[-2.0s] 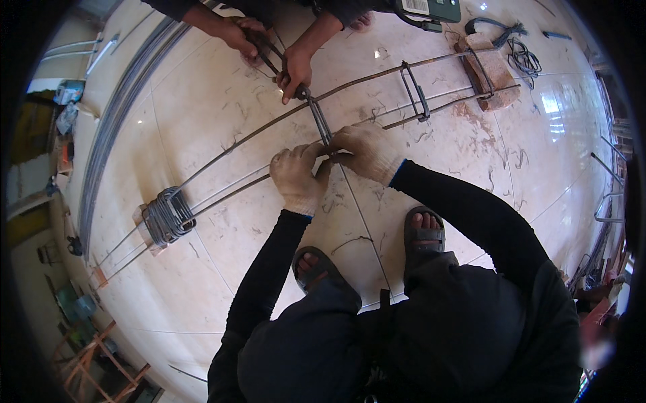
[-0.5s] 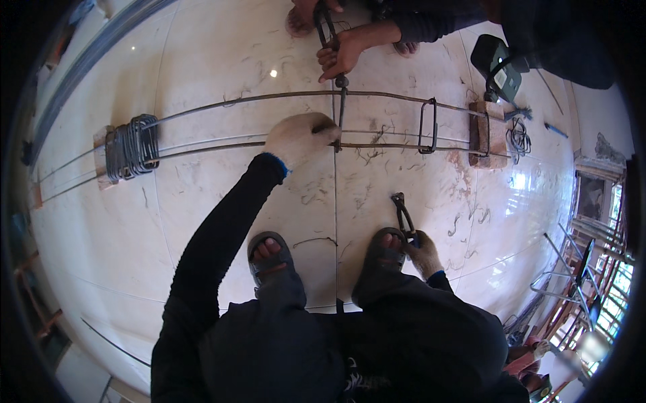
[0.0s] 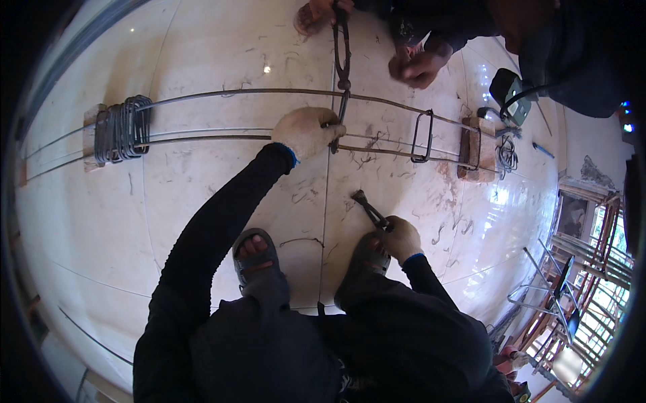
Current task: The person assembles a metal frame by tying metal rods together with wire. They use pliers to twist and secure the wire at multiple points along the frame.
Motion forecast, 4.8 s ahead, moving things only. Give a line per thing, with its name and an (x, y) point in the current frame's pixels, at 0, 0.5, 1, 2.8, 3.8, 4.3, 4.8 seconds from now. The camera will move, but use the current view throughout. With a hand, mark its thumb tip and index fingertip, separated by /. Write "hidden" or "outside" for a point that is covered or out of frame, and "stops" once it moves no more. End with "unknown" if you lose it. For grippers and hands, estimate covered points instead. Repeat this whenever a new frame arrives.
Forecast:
long steel pincer pliers: (371, 212) (362, 197) (378, 143) (359, 146) (360, 203) (331, 186) (343, 161)
left hand: (341, 129)/(330, 128) (347, 132)/(336, 129) (353, 118)/(345, 116) (363, 111)/(357, 114) (345, 131)/(329, 129) (330, 121)/(322, 124) (332, 113)/(325, 118)
right hand: (376, 233)/(384, 224) (373, 224)/(378, 211) (396, 161)/(392, 154) (376, 161)/(369, 132) (379, 232)/(375, 227) (359, 189)/(355, 188) (369, 176)/(365, 171)

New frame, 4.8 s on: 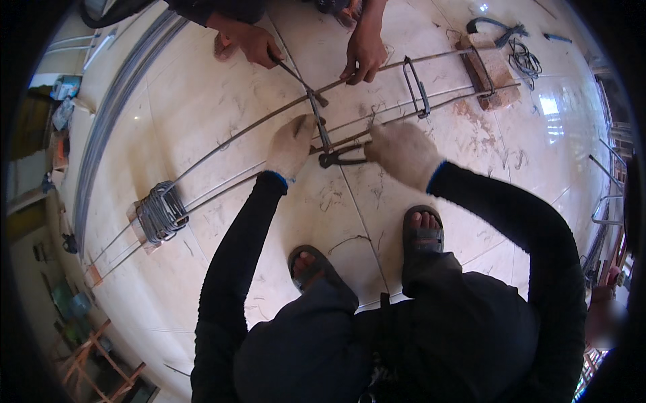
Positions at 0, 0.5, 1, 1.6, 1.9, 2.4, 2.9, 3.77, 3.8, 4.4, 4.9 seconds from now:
long steel pincer pliers: (346, 155) (398, 173) (394, 163) (372, 137) (377, 197) (376, 198) (376, 198) (372, 184) (374, 183) (396, 169) (401, 174)
bunch of steel stirrups: (161, 213) (161, 213) (161, 213) (161, 213) (161, 213) (161, 213) (161, 213) (161, 213) (161, 213) (173, 205) (170, 211)
left hand: (314, 116)/(316, 121) (329, 156)/(315, 148) (332, 155)/(314, 152) (331, 153)/(315, 148) (330, 158)/(318, 148) (324, 156)/(314, 146) (315, 153)/(314, 145) (249, 329)/(238, 321) (238, 328)/(226, 318) (184, 226)/(161, 185) (177, 222)/(164, 193)
right hand: (382, 156)/(377, 153) (418, 209)/(412, 201) (404, 202)/(398, 195) (379, 178)/(381, 164) (397, 225)/(396, 213) (339, 149)/(375, 93) (343, 143)/(380, 91) (390, 189)/(377, 180) (391, 188)/(379, 178) (398, 173)/(387, 149) (212, 199)/(207, 182)

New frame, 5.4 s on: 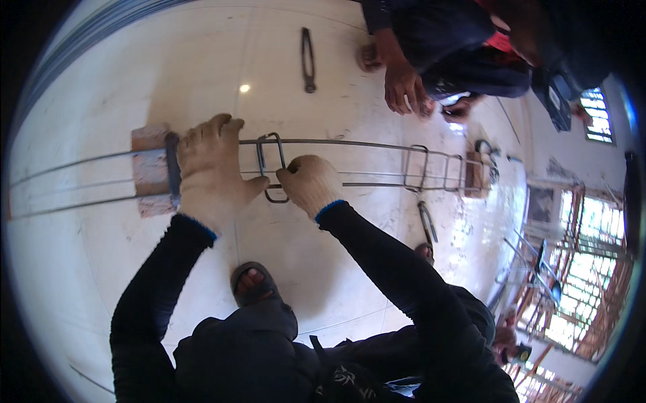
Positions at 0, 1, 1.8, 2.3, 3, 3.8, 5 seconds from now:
rectangular steel stirrup: (273, 167) (347, 160) stops
long rebar frame: (313, 163) (313, 163) (313, 163) (313, 163) (313, 163) (313, 163) (267, 160)
left hand: (255, 174)/(241, 130) (260, 124)/(280, 110) (249, 125)/(259, 109) (250, 174)/(250, 144) (202, 236)/(199, 227) (215, 225)/(211, 217) (191, 213)/(173, 207)
right hand: (281, 172)/(291, 182) (268, 214)/(269, 193) (268, 214)/(264, 194) (288, 224)/(287, 200) (257, 197)/(248, 164) (226, 189)/(232, 163) (238, 202)/(216, 133)

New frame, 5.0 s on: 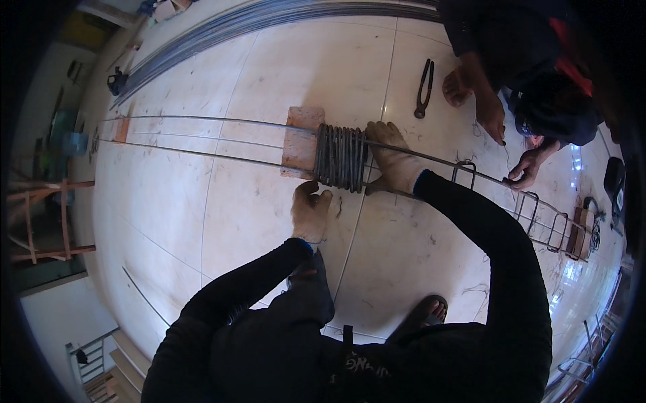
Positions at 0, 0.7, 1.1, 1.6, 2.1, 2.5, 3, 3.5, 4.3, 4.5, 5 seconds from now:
bunch of steel stirrups: (341, 158) (337, 157) (331, 156) (291, 147) (308, 145) (223, 136) (220, 137) (216, 137) (229, 132) (228, 129) (245, 142)
long rebar frame: (404, 171) (398, 173) (397, 171) (393, 167) (396, 171) (389, 170) (394, 170) (392, 170) (418, 164) stops
left hand: (328, 192)/(313, 183) (336, 200)/(320, 177) (333, 197)/(326, 182) (250, 163)/(243, 158) (318, 158)/(304, 152) (234, 135)/(222, 129) (304, 142)/(296, 144) (265, 153)/(236, 119) (255, 147)/(252, 112) (251, 143)/(251, 109) (305, 160)/(303, 136)
right hand: (372, 196)/(367, 133) (362, 193)/(369, 131) (366, 197)/(371, 120) (368, 196)/(370, 122) (365, 194)/(369, 124) (367, 198)/(365, 123) (366, 194)/(366, 127) (368, 193)/(370, 126) (387, 170)/(384, 164) (407, 201)/(409, 179) (509, 244)/(504, 241)

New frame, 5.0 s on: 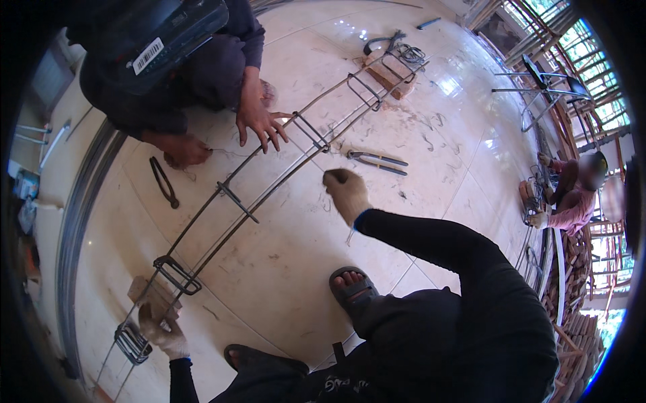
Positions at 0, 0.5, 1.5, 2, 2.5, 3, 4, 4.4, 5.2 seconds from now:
rectangular steel stirrup: (238, 203) (238, 203) (238, 203) (264, 174) (264, 175) (263, 175) (255, 188) stops
left hand: (165, 311)/(147, 302) (194, 299)/(185, 296) (239, 253)/(196, 215) (266, 196)/(227, 159) (284, 271)/(272, 225) (278, 192)/(235, 154) (271, 202)/(242, 162) (268, 206)/(242, 168) (265, 208)/(239, 166)
right hand: (325, 175)/(325, 177) (314, 148)/(312, 160) (259, 233)/(260, 215) (277, 202)/(284, 187) (333, 208)/(331, 196) (384, 181)/(393, 168) (271, 197)/(279, 144) (272, 197)/(283, 144) (274, 210)/(279, 165)

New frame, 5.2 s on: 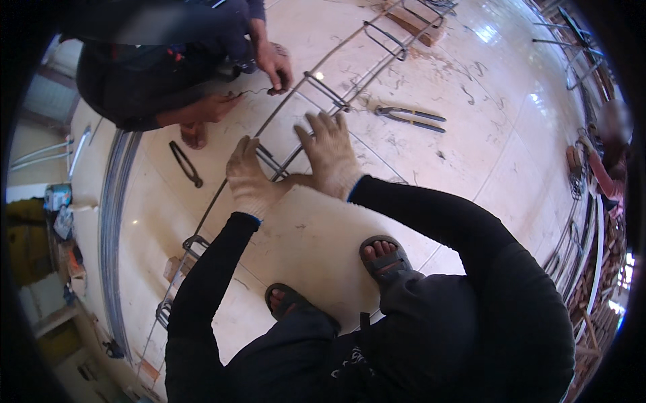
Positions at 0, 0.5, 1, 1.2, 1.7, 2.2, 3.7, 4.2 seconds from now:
rectangular steel stirrup: (270, 163) (268, 160) (266, 160) (266, 160) (266, 160) (264, 154) (254, 160) (261, 159)
short piece of tie wire: (391, 187) (391, 187) (335, 190) (324, 180) (290, 171) (283, 171) (272, 167) (296, 178)
left hand: (288, 177)/(253, 139) (286, 185)/(250, 146) (293, 208)/(276, 188) (275, 191)/(258, 173) (291, 179)/(269, 164) (286, 178)/(275, 166) (285, 181)/(282, 178) (290, 177)/(286, 176)
right hand: (295, 180)/(295, 133) (406, 191)/(402, 177) (346, 197)/(349, 196) (330, 188)/(333, 188) (295, 171)/(296, 167) (290, 171)/(287, 165) (265, 152)/(263, 147) (302, 184)/(303, 190)

